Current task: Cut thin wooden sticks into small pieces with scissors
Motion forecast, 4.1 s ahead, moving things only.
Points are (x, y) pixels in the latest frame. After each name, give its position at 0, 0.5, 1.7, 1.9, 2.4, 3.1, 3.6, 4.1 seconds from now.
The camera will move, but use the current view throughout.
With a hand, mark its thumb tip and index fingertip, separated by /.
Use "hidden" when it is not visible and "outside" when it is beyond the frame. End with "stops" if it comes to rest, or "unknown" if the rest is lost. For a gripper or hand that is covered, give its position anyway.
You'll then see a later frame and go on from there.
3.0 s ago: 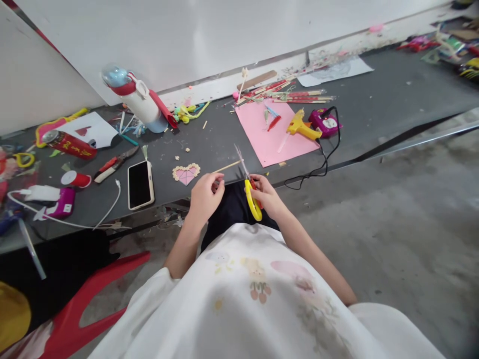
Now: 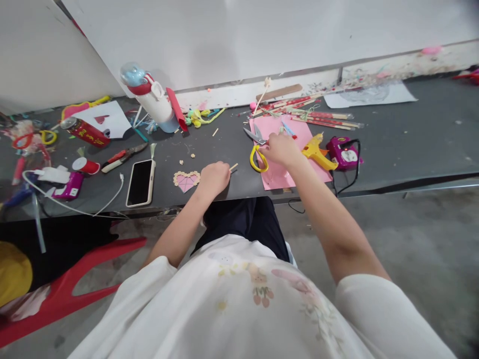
thin wooden stick: (231, 169) (213, 173) (213, 173) (213, 173) (213, 173) (213, 180) (217, 178) (217, 178)
red-handled pruning shears: (122, 157) (122, 157) (120, 157) (116, 158) (150, 151) (221, 156) (215, 159) (215, 160)
left hand: (229, 171)/(226, 173) (165, 165)/(165, 165) (122, 163)/(110, 164) (119, 168)/(108, 167) (144, 170)/(139, 162) (213, 174)/(210, 165) (207, 179)/(204, 168) (207, 180)/(204, 170)

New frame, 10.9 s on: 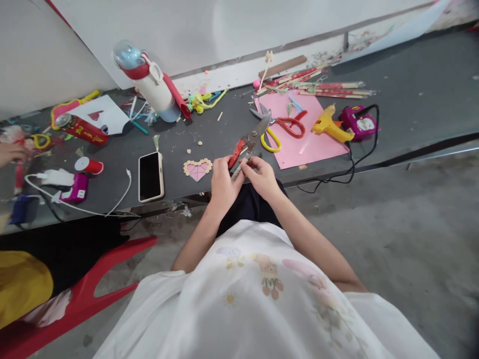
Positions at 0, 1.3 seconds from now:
thin wooden stick: (239, 168) (234, 159)
left hand: (243, 169)/(235, 158) (246, 169)/(243, 166)
right hand: (243, 164)/(239, 164) (257, 165)/(254, 164)

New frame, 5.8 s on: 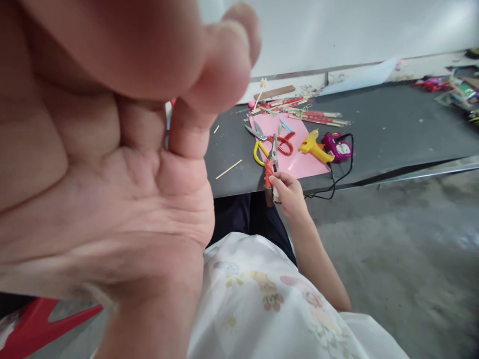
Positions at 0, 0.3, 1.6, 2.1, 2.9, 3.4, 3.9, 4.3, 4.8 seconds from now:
thin wooden stick: (229, 170) (229, 170) (229, 170) (235, 165) (242, 165) (241, 168) (240, 169) (239, 168) (237, 148)
red-handled pruning shears: (272, 170) (272, 170) (260, 173) (267, 177) (260, 186) (256, 185) (257, 186) (256, 184) (252, 171)
right hand: (270, 177)/(270, 181) (270, 180)/(270, 183) (257, 191)/(258, 191) (264, 195)/(265, 195) (260, 210)/(258, 206) (259, 211)/(259, 209) (260, 210)/(259, 209) (259, 210)/(260, 211) (251, 184)/(249, 188)

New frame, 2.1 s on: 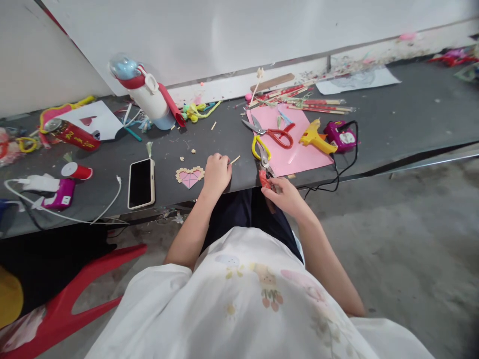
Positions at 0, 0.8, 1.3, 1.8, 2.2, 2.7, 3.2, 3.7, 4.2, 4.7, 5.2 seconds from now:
thin wooden stick: (233, 162) (238, 162) (237, 164) (236, 165) (235, 165) (230, 144) (216, 136) (214, 135) (222, 135) (232, 151) (239, 166)
red-handled pruning shears: (266, 172) (257, 182) (254, 181) (254, 181) (253, 180) (248, 167) (234, 161) (231, 160) (240, 157) (245, 175) (254, 187)
left hand: (229, 165)/(229, 163) (235, 165)/(234, 167) (236, 167)/(234, 168) (235, 167)/(234, 168) (234, 166)/(233, 167) (258, 195)/(251, 182) (248, 172)/(248, 173) (245, 169)/(244, 173) (231, 164)/(230, 162) (230, 158)/(228, 160) (238, 168)/(234, 171)
right hand: (263, 190)/(264, 190) (258, 205)/(257, 201) (257, 207)/(257, 204) (258, 206)/(257, 204) (256, 205)/(258, 206) (247, 180)/(246, 184) (234, 165)/(236, 171) (230, 164)/(233, 170) (237, 168)/(236, 172) (244, 185)/(246, 191) (260, 193)/(254, 200)

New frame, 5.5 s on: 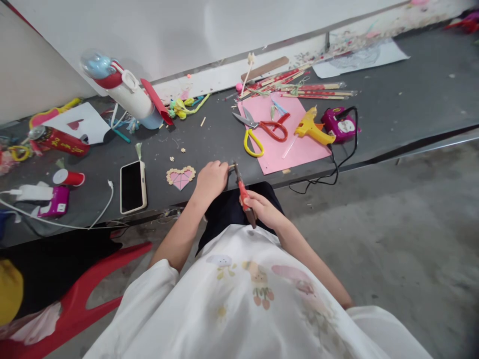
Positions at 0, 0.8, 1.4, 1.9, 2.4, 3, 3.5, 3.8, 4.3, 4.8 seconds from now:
thin wooden stick: (231, 166) (225, 167) (224, 167) (221, 167) (222, 168) (224, 167) (234, 176) stops
red-handled pruning shears: (242, 190) (237, 189) (235, 186) (234, 184) (236, 184) (238, 191) (246, 196) (248, 196) (251, 195) (251, 194)
left hand: (228, 169)/(226, 173) (224, 169)/(224, 177) (225, 169)/(221, 177) (221, 168)/(219, 177) (222, 170)/(220, 177) (225, 171)/(219, 180) (233, 175)/(226, 182) stops
right hand: (243, 199)/(243, 203) (238, 207)/(240, 210) (238, 206)/(241, 208) (235, 206)/(244, 186) (235, 209)/(243, 195) (234, 210)/(242, 205) (241, 212)/(244, 212) (245, 211)/(244, 210) (251, 209)/(245, 208) (255, 209)/(245, 208)

